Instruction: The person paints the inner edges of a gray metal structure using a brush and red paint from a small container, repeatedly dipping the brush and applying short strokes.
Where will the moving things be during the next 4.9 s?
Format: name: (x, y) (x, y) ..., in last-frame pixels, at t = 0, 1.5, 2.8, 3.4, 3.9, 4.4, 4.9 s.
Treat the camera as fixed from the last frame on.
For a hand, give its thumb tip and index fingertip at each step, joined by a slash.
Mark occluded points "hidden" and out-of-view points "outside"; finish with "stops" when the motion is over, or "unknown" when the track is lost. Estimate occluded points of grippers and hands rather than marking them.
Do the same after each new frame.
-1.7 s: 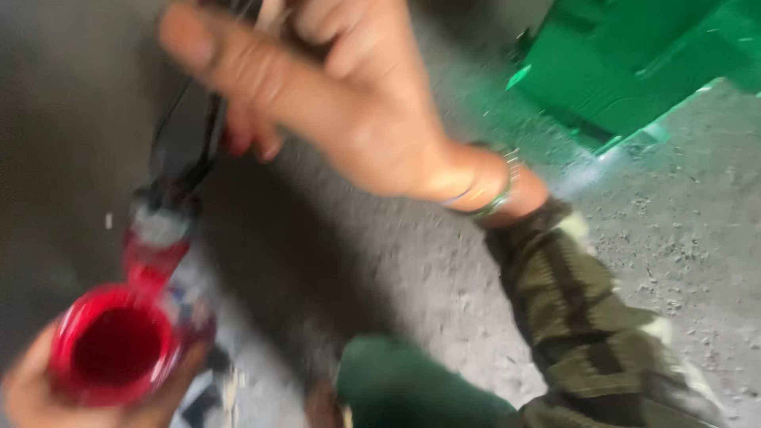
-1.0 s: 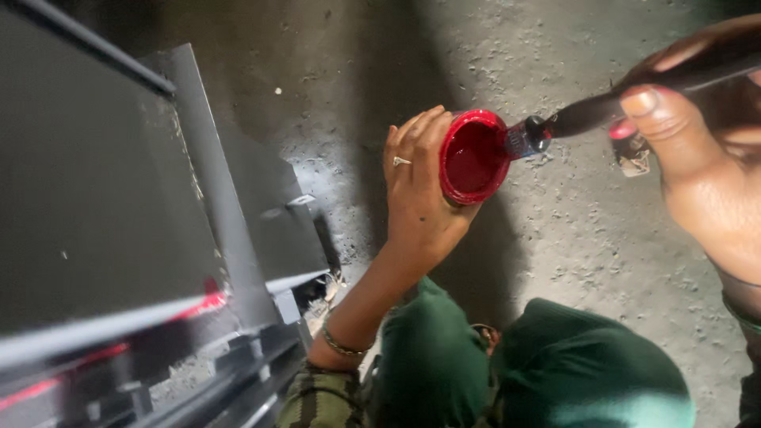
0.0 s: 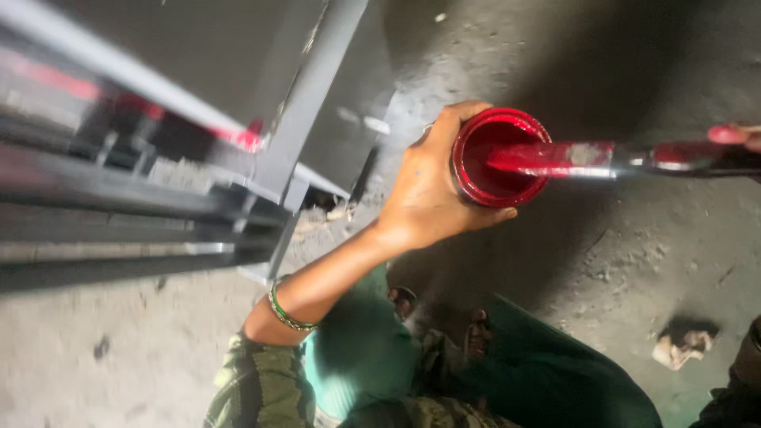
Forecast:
small can of red paint: (499, 158) (225, 236) (232, 226) (228, 229) (225, 226) (218, 232) (211, 230)
black-handled paintbrush: (642, 159) (323, 138) (315, 166) (333, 123) (339, 173) (315, 176) (292, 192)
left hand: (514, 211)/(482, 108) (257, 268)/(174, 209) (268, 255)/(186, 200) (268, 258)/(178, 206) (262, 257)/(166, 208) (260, 259)/(163, 213) (251, 257)/(152, 213)
right hand: (755, 149)/(754, 146) (325, 201)/(338, 179) (333, 228)/(350, 203) (342, 171)/(363, 151) (358, 226)/(379, 206) (322, 234)/(342, 211) (311, 245)/(331, 239)

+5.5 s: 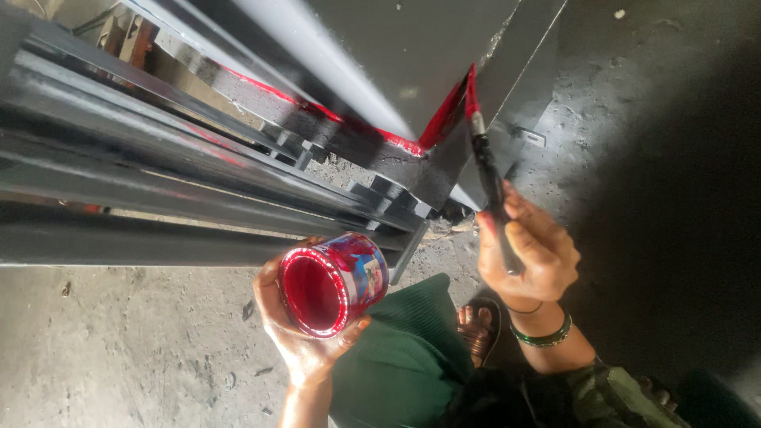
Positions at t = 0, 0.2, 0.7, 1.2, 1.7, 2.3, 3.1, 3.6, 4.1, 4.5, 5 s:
small can of red paint: (332, 285) (333, 285) (338, 283) (340, 282) (344, 283) (344, 280) (356, 282) (435, 284) (433, 290) (430, 287) (422, 284)
black-handled paintbrush: (486, 164) (469, 194) (510, 160) (465, 215) (519, 145) (552, 150) (505, 247) (605, 287) (665, 225) (709, 209) (677, 216)
left hand: (364, 324)/(282, 259) (365, 323)/(282, 258) (370, 322)/(288, 255) (374, 318)/(296, 251) (378, 318)/(300, 250) (379, 316)/(302, 247) (390, 322)/(317, 244) (459, 314)/(404, 241) (460, 323)/(400, 248) (460, 328)/(400, 249) (455, 331)/(397, 244)
right hand: (479, 219)/(508, 215) (473, 246)/(504, 242) (501, 215)/(535, 214) (468, 273)/(499, 269) (503, 197)/(537, 194) (545, 212)/(581, 206) (541, 293)/(570, 286) (665, 280)/(697, 263) outside/(757, 207) outside outside

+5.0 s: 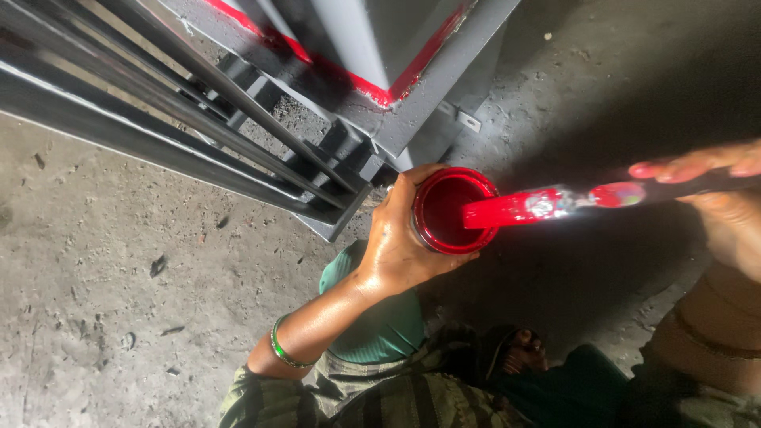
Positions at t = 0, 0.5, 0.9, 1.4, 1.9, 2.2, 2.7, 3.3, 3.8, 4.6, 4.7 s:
small can of red paint: (455, 210) (434, 207) (424, 202) (425, 194) (423, 196) (420, 196) (420, 196) (421, 200) (422, 196) (399, 194) (401, 194)
black-handled paintbrush: (612, 195) (677, 130) (570, 75) (531, 83) (504, 126) (554, 76) (498, 115) (521, 85) (489, 124) (535, 127) (572, 91)
left hand: (476, 256)/(441, 170) (469, 250)/(420, 168) (462, 245)/(392, 164) (461, 231)/(386, 157) (458, 230)/(388, 159) (456, 231)/(382, 160) (455, 234)/(382, 160) (458, 238)/(381, 159) (460, 238)/(382, 159) (438, 231)/(350, 161) (439, 231)/(351, 161)
right hand: (686, 191)/(673, 187) outside (573, 114)/(598, 114) (514, 123)/(537, 118) (508, 163)/(527, 156) (538, 119)/(561, 113) (503, 155)/(516, 150) (518, 123)/(536, 118) (489, 162)/(504, 156) (538, 173)/(556, 170) (561, 134)/(585, 132)

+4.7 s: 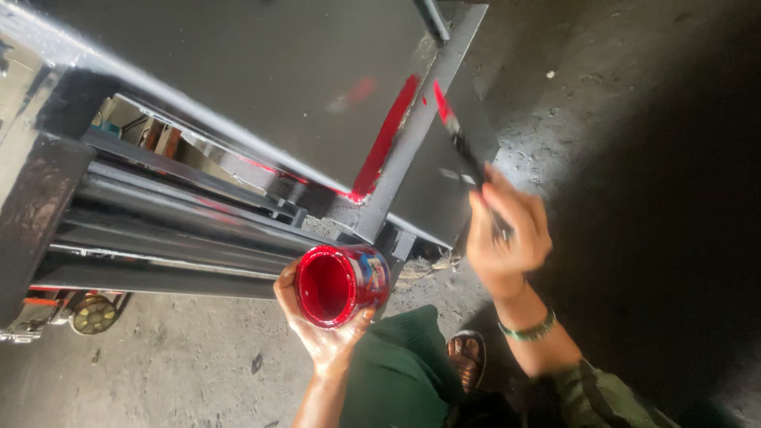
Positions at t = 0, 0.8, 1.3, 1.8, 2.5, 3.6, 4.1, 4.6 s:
black-handled paintbrush: (466, 157) (438, 133) (468, 106) (469, 115) (454, 118) (465, 122) (472, 121) (508, 130)
left hand: (371, 312)/(301, 264) (377, 313)/(309, 264) stops
right hand: (476, 194)/(489, 190) (446, 159)/(456, 153) (467, 140)/(480, 132) (476, 147)/(489, 142) (465, 146)/(473, 142) (470, 142)/(485, 136) (479, 143)/(492, 139) (527, 156)/(542, 163)

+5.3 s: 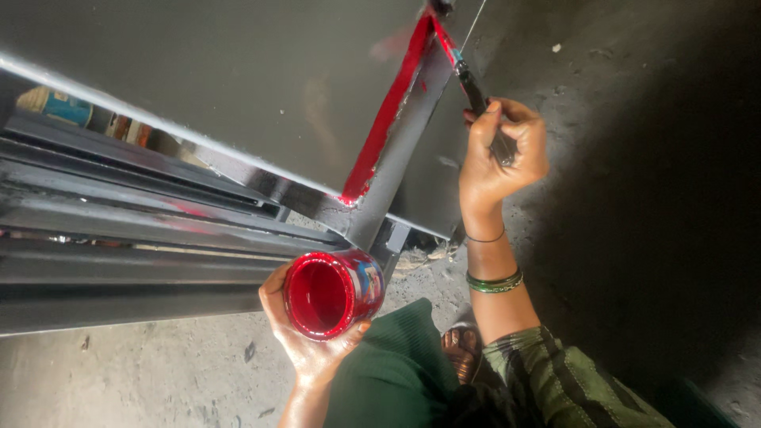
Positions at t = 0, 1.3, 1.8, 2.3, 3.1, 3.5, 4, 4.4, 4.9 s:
black-handled paintbrush: (470, 87) (464, 119) (444, 119) (427, 150) (434, 215) (481, 124) (462, 115) (463, 105) (430, 161)
left hand: (368, 323)/(295, 268) (369, 328)/(291, 270) (367, 327)/(288, 271) (372, 326)/(296, 269) (366, 327)/(290, 271) (363, 332)/(283, 277) stops
right hand: (492, 102)/(496, 127) (481, 145)/(483, 164) (454, 144)/(459, 163) (447, 173)/(455, 193) (479, 239)/(484, 250) (483, 147)/(499, 149) (470, 128)/(477, 138) (471, 113)/(476, 127) (442, 172)/(448, 191)

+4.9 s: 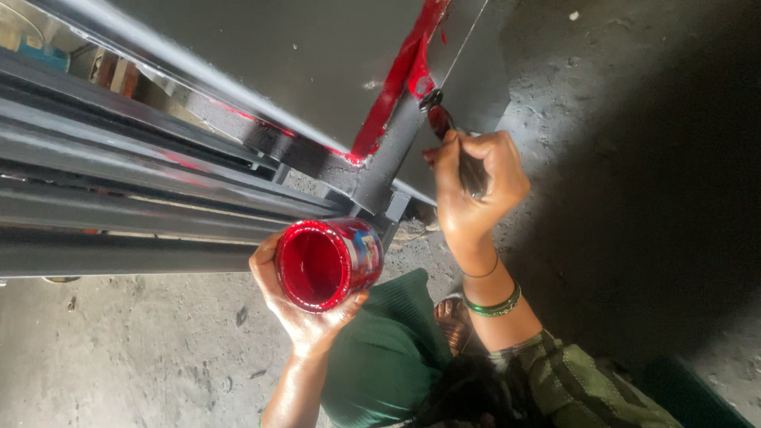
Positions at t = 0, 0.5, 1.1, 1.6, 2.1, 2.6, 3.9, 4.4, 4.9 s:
small can of red paint: (327, 264) (325, 262) (313, 262) (315, 264) (315, 264) (314, 266) (282, 270) (285, 270) (291, 267)
black-handled paintbrush: (440, 119) (424, 164) (483, 154) (446, 139) (475, 181) (421, 160) (406, 211) (392, 224) (410, 208)
left hand: (364, 296)/(283, 238) (362, 297)/(279, 240) (350, 284)/(263, 246) (353, 290)/(264, 248) (352, 289)/(267, 250) (350, 295)/(266, 250) (316, 289)/(237, 264) (320, 289)/(239, 263) (325, 290)/(244, 261)
right hand: (451, 132)/(457, 152) (439, 180)/(446, 196) (505, 170)/(509, 189) (466, 144)/(472, 169) (490, 193)/(499, 207) (421, 195)/(435, 199) (413, 241)/(427, 241) (400, 256)/(409, 254) (415, 245)/(418, 244)

